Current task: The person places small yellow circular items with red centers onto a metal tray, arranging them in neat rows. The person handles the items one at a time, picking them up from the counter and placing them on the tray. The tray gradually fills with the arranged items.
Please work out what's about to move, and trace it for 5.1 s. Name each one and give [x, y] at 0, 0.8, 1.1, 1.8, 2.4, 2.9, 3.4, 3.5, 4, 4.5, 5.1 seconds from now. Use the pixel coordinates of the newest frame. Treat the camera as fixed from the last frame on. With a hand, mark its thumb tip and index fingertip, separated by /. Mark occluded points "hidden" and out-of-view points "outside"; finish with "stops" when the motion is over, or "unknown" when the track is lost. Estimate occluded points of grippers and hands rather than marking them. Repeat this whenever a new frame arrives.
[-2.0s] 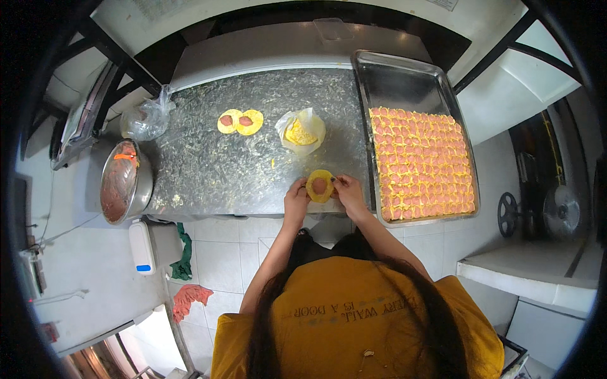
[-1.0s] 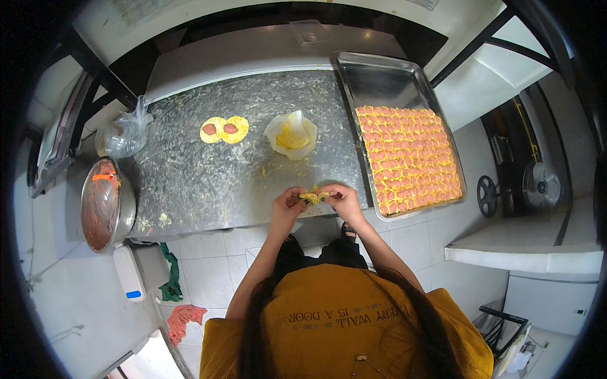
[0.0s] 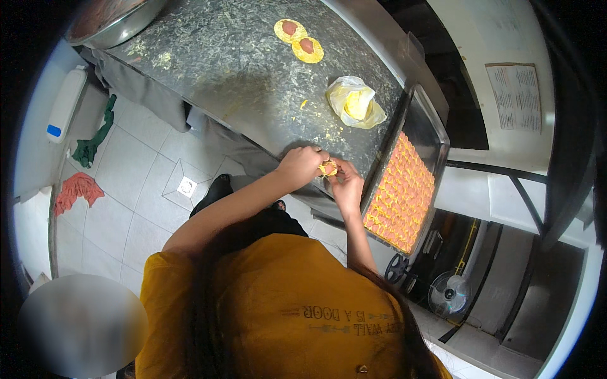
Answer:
yellow dumpling wrapper with meat filling: [328, 169] [328, 168] [328, 169] [329, 168] [327, 168] [320, 164] [438, 189] [447, 187] [425, 169] stops
yellow dumpling wrapper with meat filling: [289, 30] [289, 30] [289, 30] [289, 30] [289, 30] [289, 30] [252, 42] [242, 47] [231, 128] [294, 144] [301, 149]
left hand: [324, 171]/[321, 161] [317, 170]/[318, 159] [318, 169]/[315, 161] [318, 169]/[321, 160] [318, 168]/[318, 160] [262, 40]/[258, 34] [232, 30]/[241, 32] [213, 40]/[225, 38] [180, 127]/[192, 115] [237, 134]/[246, 121] [245, 132]/[254, 121]
right hand: [331, 176]/[333, 161] [324, 176]/[329, 163] [325, 176]/[330, 162] [324, 176]/[332, 162] [326, 176]/[330, 161] [318, 179]/[312, 165] [425, 191]/[431, 181] [435, 188]/[441, 179] [423, 168]/[420, 166] stops

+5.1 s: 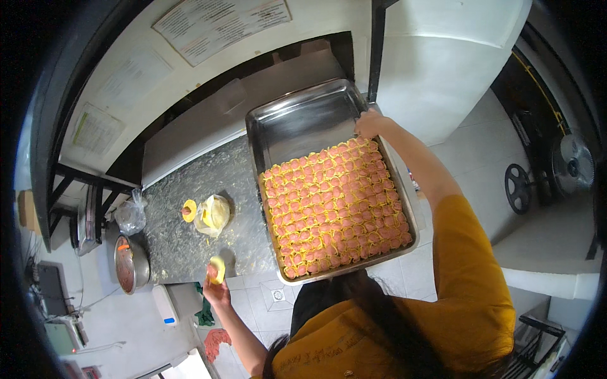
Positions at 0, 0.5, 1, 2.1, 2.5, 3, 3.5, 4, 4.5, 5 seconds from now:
yellow dumpling wrapper with meat filling: [216, 270] [217, 249] [207, 237] stops
metal tray of dumplings: [328, 176] [328, 176] [328, 176] [335, 194] [335, 196] [337, 196] stops
left hand: [206, 277]/[208, 267] [208, 249]/[211, 244] [190, 244]/[189, 241] [302, 193]/[305, 194] [306, 190]/[308, 191] [313, 184]/[316, 187] [321, 178]/[323, 181] [326, 170]/[329, 175] [335, 163]/[337, 168] [340, 157]/[342, 162]
right hand: [366, 138]/[366, 132] [405, 131]/[397, 119] [375, 264]/[370, 262] [405, 262]/[403, 263] [405, 265]/[402, 264] stops

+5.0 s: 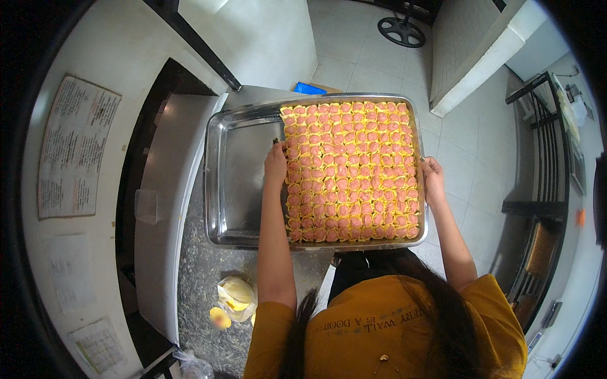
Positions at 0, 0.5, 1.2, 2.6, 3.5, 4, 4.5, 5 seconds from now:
metal tray of dumplings: [316, 171] [316, 171] [315, 171] [302, 176] [305, 176] [307, 175] [326, 188] [325, 183]
left hand: [277, 142]/[282, 144] [277, 136]/[283, 139] [273, 127]/[280, 126] [279, 124]/[287, 115] [282, 136]/[287, 127] [274, 194]/[263, 181] [251, 240]/[235, 229] [270, 205]/[259, 189]
right hand: [421, 161]/[421, 164] [421, 162]/[422, 166] [421, 162]/[421, 165] [422, 160]/[424, 163] [422, 158]/[425, 162] [421, 157]/[420, 160] [425, 138]/[419, 142] [442, 177]/[439, 178]

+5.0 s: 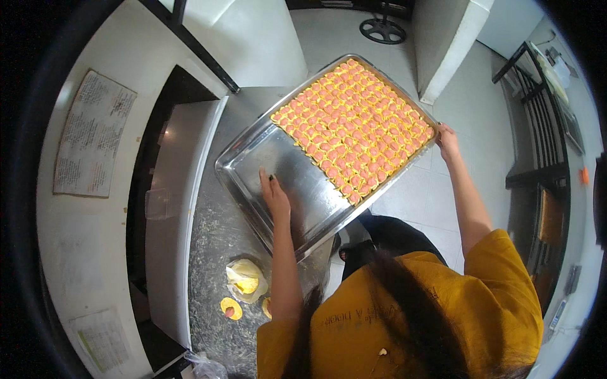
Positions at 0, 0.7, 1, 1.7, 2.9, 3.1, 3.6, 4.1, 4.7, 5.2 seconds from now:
metal tray of dumplings: [325, 153] [325, 156] [324, 156] [324, 158] [324, 161] [322, 162] [322, 164] stops
left hand: [275, 177]/[263, 167] [320, 183]/[320, 175] [329, 192]/[330, 190] [333, 202]/[340, 205] [320, 181]/[320, 170] [305, 174]/[303, 164] [295, 166]/[295, 157] [283, 155]/[283, 151] [280, 144]/[283, 136] [272, 142]/[275, 135]
right hand: [437, 125]/[434, 126] [436, 129]/[432, 127] [436, 131]/[431, 129] [436, 135]/[432, 133] [437, 142]/[432, 139] [437, 143]/[432, 141] [436, 145]/[432, 143] [436, 147]/[431, 144] stops

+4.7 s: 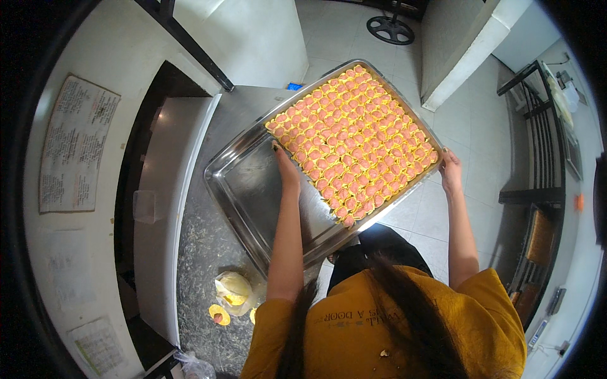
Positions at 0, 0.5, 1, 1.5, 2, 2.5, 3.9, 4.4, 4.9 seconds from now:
metal tray of dumplings: [322, 169] [320, 170] [320, 170] [320, 170] [320, 171] [320, 173] [296, 152] [283, 161] [287, 162]
left hand: [277, 146]/[280, 136] [268, 144]/[272, 135] [264, 143]/[268, 137] [266, 139]/[262, 133] [266, 146]/[262, 137] [274, 150]/[272, 140] [243, 165]/[246, 157] [256, 217]/[240, 213] [260, 237]/[253, 232]
right hand: [442, 149]/[436, 146] [441, 152]/[436, 148] [442, 154]/[437, 149] [442, 155]/[437, 150] [442, 154]/[437, 149] [442, 155]/[437, 149] [412, 200]/[406, 197] [382, 237]/[375, 236] [352, 106]/[344, 109]

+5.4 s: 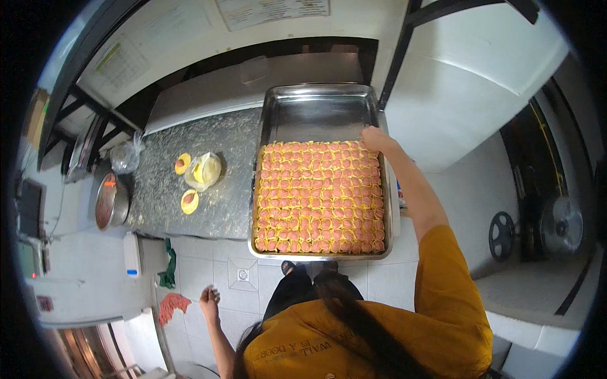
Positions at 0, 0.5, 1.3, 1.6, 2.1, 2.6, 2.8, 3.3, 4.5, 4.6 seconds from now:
yellow dumpling wrapper with meat filling: [190, 201] [190, 201] [190, 201] [190, 201] [190, 201] [200, 203] [199, 203] [204, 207] [195, 206] [195, 206]
left hand: [213, 290]/[214, 285] [261, 345]/[260, 344] [255, 340]/[255, 338] [254, 341]/[255, 340] [193, 243]/[190, 238] [196, 208]/[195, 204] [196, 205]/[198, 201] [200, 200]/[205, 194] [197, 212]/[199, 206] [195, 213]/[197, 206]
right hand: [365, 144]/[365, 138] [368, 138]/[368, 135] [361, 138]/[356, 138] [352, 138]/[348, 136] [280, 172]/[272, 171] [212, 215]/[216, 208] [211, 215]/[215, 205] [218, 204]/[220, 199] [206, 216]/[205, 205] [209, 217]/[207, 207]

